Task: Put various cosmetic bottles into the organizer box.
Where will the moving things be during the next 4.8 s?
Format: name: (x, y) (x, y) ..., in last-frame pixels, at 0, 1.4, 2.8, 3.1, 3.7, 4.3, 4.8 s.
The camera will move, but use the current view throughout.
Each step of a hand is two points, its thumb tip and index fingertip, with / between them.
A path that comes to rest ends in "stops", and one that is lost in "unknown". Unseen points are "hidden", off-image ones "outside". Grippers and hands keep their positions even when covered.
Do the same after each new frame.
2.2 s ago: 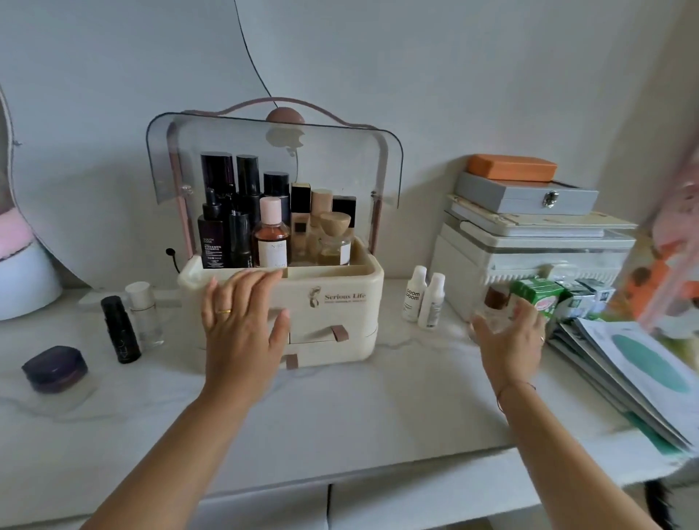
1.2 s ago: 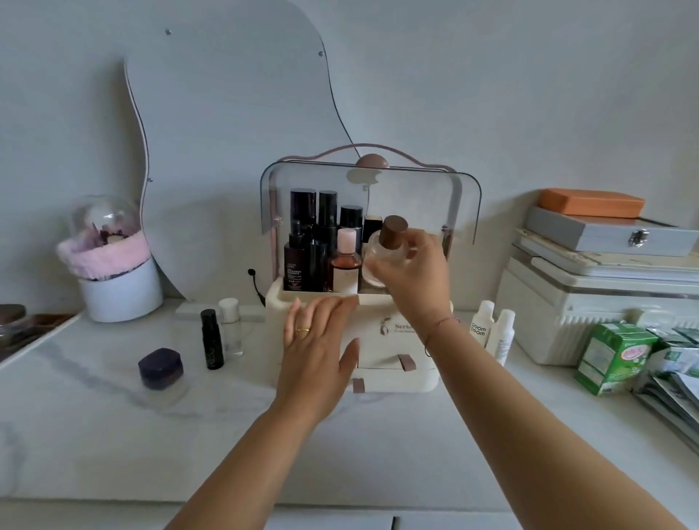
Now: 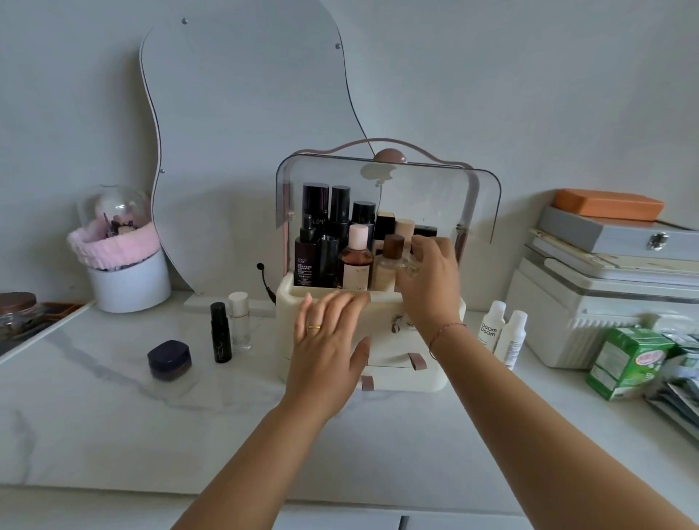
slim black spray bottle: (221, 332) (221, 332) (331, 278) (331, 278) (316, 273) stops
clear bottle with white cap: (240, 320) (240, 320) (240, 320) (239, 317) (249, 305) (361, 253) (346, 270)
left hand: (364, 334)/(366, 294) (238, 323)/(210, 290) (250, 318)/(225, 291) (252, 326)/(214, 300) (270, 329)/(262, 317) (316, 315)/(307, 285) (317, 321)/(309, 289)
right hand: (406, 267)/(412, 241) (394, 334)/(399, 304) (301, 284)/(315, 282) (307, 288)/(316, 287) (309, 317)/(318, 285) (351, 260)/(357, 254) (335, 283)/(348, 277)

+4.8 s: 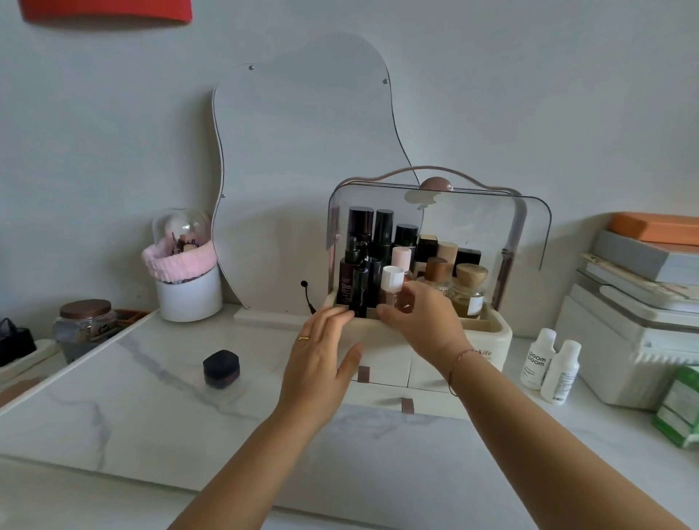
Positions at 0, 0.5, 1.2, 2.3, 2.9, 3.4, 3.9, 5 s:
slim black spray bottle: (360, 293) (360, 293) (344, 287) stops
clear bottle with white cap: (390, 292) (392, 292) (371, 288) stops
dark purple jar: (222, 368) (222, 368) (222, 368) (224, 368) (397, 327) (402, 302) (395, 311) (396, 314)
left hand: (361, 340)/(354, 309) (363, 321)/(350, 306) (353, 296)/(352, 289) (238, 379)/(226, 355) (402, 350)/(392, 302) (379, 347)/(373, 313) (376, 347)/(376, 312) (380, 353)/(371, 314)
right hand: (379, 304)/(391, 298) (446, 312)/(451, 293) (363, 303)/(370, 299) (357, 434)/(356, 399) (403, 352)/(395, 316) (399, 308)/(405, 297) (398, 313)/(406, 322) (548, 377)/(571, 372)

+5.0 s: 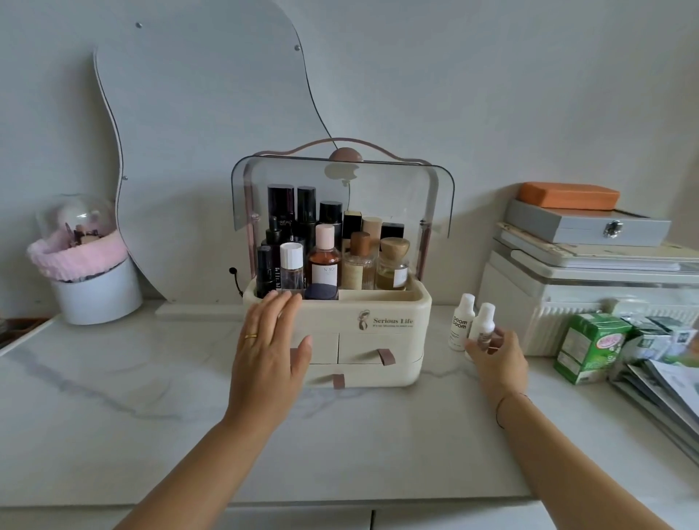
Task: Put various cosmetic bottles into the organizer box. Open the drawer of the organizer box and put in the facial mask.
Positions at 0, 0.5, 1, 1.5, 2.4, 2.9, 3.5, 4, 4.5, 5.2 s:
small white bottle: (481, 329) (442, 272) (355, 271) stops
small white bottle: (462, 322) (462, 322) (462, 322) (462, 322) (401, 263) (393, 272) stops
wide cream organizer drawer: (339, 376) (339, 376) (339, 376) (339, 376) (339, 376) (339, 376) (338, 375) (336, 377) (333, 382) (339, 414)
left hand: (305, 332)/(294, 294) (303, 330)/(295, 295) (304, 331)/(295, 294) (306, 329)/(296, 296) (308, 329)/(296, 296) (308, 329)/(298, 295) (280, 352)/(272, 343) (266, 357)/(256, 360) (255, 361)/(238, 347) (248, 406)/(238, 382)
right hand: (469, 337)/(488, 331) (414, 292)/(431, 277) (343, 288)/(355, 282) (455, 322)/(485, 308) (385, 280)/(398, 270) (381, 287)/(394, 282) (393, 390)/(408, 365) (381, 389)/(394, 372) (337, 390)/(331, 409) (422, 406)/(433, 385)

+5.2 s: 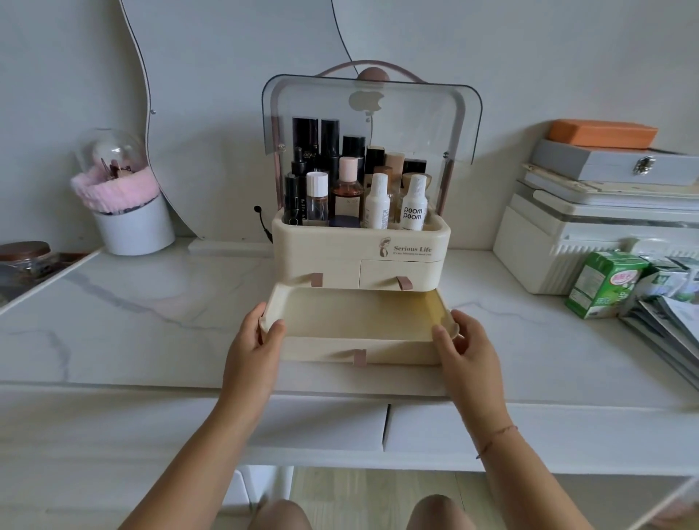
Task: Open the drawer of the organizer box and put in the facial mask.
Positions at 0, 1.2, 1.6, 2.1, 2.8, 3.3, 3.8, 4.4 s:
facial mask packets with green oval: (677, 328) outside outside (696, 354) (632, 344) (604, 353) (605, 336) (383, 308)
left hand: (280, 317)/(269, 299) outside outside outside/(698, 371) (610, 314)/(623, 305) (552, 311)/(526, 293) (535, 323)/(519, 315) (319, 307)/(318, 291)
right hand: (436, 323)/(448, 307) outside outside outside (679, 334)/(689, 319) (656, 351)/(659, 335) (653, 354)/(658, 331) (437, 310)/(440, 293)

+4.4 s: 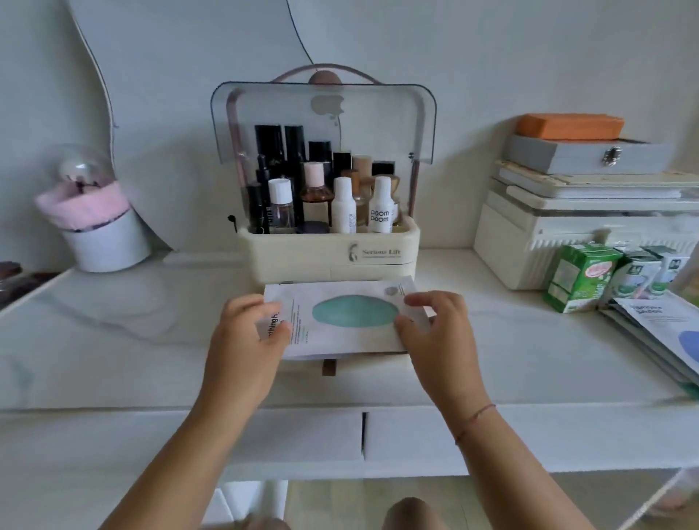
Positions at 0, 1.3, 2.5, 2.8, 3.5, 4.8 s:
facial mask packets with blue oval: (677, 337) (677, 337) outside (692, 382) (578, 330) (335, 322)
left hand: (282, 317)/(282, 301) (344, 319)/(341, 305) (690, 378)/(693, 367) (618, 343)/(545, 282) (505, 314)/(496, 301) (295, 337)/(284, 312)
right hand: (403, 313)/(407, 296) (403, 331)/(408, 301) outside outside (605, 342)/(612, 313) (360, 345)/(373, 315)

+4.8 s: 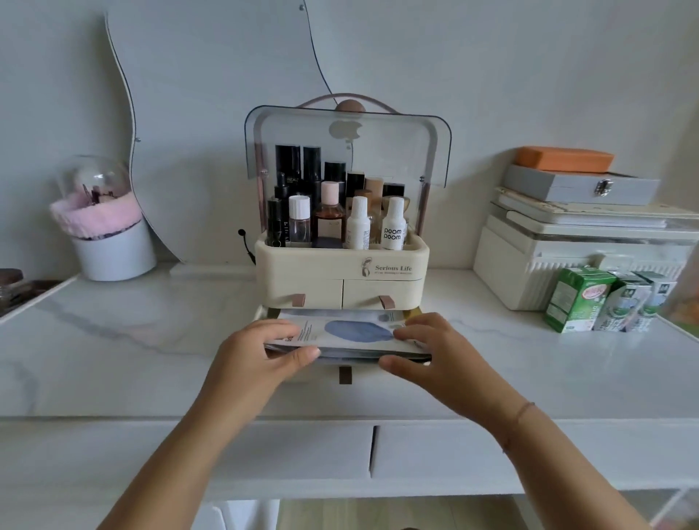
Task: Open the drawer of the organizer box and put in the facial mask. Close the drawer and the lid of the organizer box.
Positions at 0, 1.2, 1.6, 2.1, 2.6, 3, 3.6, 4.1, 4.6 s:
small white bottle: (394, 224) (394, 224) (394, 224) (394, 224) (398, 222) (402, 211) (397, 194) stops
wide cream organizer drawer: (345, 366) (347, 350) (343, 323) stops
transparent organizer lid: (347, 138) (347, 138) (347, 138) (347, 138) (347, 138) (347, 138) (347, 138) (347, 138) (352, 153)
left hand: (315, 347)/(303, 323) (296, 354)/(251, 323) (285, 323)/(274, 308) (288, 314)/(244, 288) (285, 232)/(257, 209) (287, 226)/(273, 208) (285, 227)/(274, 214) (279, 221)/(254, 202) (239, 140)/(246, 136)
right hand: (379, 356)/(388, 328) (390, 351)/(435, 309) (401, 325)/(405, 312) (427, 282)/(442, 260) (390, 232)/(399, 222) (397, 219)/(415, 195) (351, 207)/(357, 190) (366, 171)/(373, 142) (416, 159)/(440, 124)

